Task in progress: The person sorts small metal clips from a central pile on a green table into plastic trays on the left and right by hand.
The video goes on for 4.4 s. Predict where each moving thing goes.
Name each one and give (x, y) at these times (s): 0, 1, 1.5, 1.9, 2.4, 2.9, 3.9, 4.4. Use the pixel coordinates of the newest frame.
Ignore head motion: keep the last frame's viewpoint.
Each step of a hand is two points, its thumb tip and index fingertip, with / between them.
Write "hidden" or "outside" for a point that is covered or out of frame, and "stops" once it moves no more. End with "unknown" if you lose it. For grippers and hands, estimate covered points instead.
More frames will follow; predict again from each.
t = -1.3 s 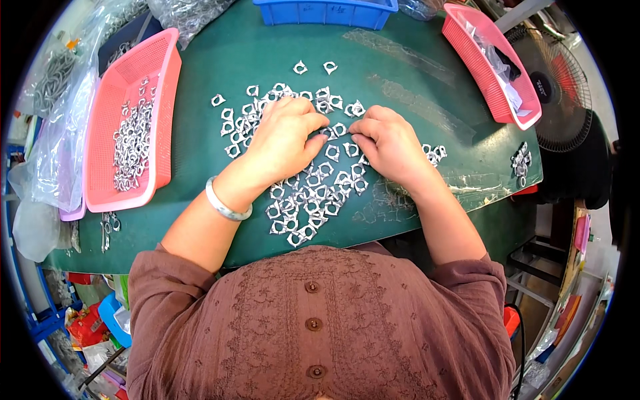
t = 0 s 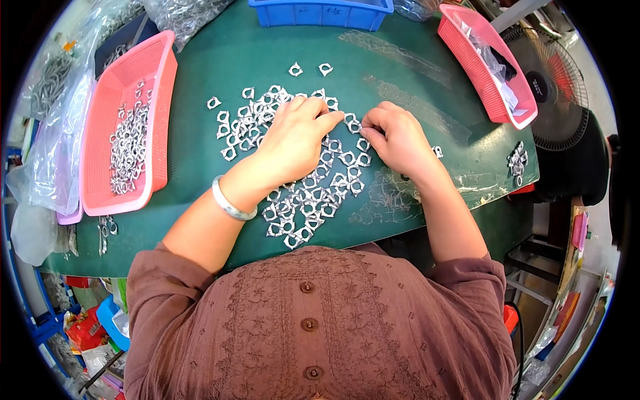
bunch of silver metal clips: (311, 195) (311, 195) (315, 191) (317, 190) (316, 194) (316, 194) (306, 195) (301, 184)
left hand: (315, 129)/(340, 116) (307, 128)/(326, 123) (301, 140)/(320, 127) (299, 159)/(313, 146) (306, 155)/(315, 141) (333, 136)/(333, 146) (315, 219)/(298, 158) (303, 194)/(299, 168)
right hand: (364, 130)/(366, 128) (377, 131)/(363, 124) (361, 153)/(353, 119) (360, 146)/(345, 129) (349, 148)/(350, 142) (351, 145)/(348, 147) (313, 208)/(298, 167) (309, 188)/(310, 172)

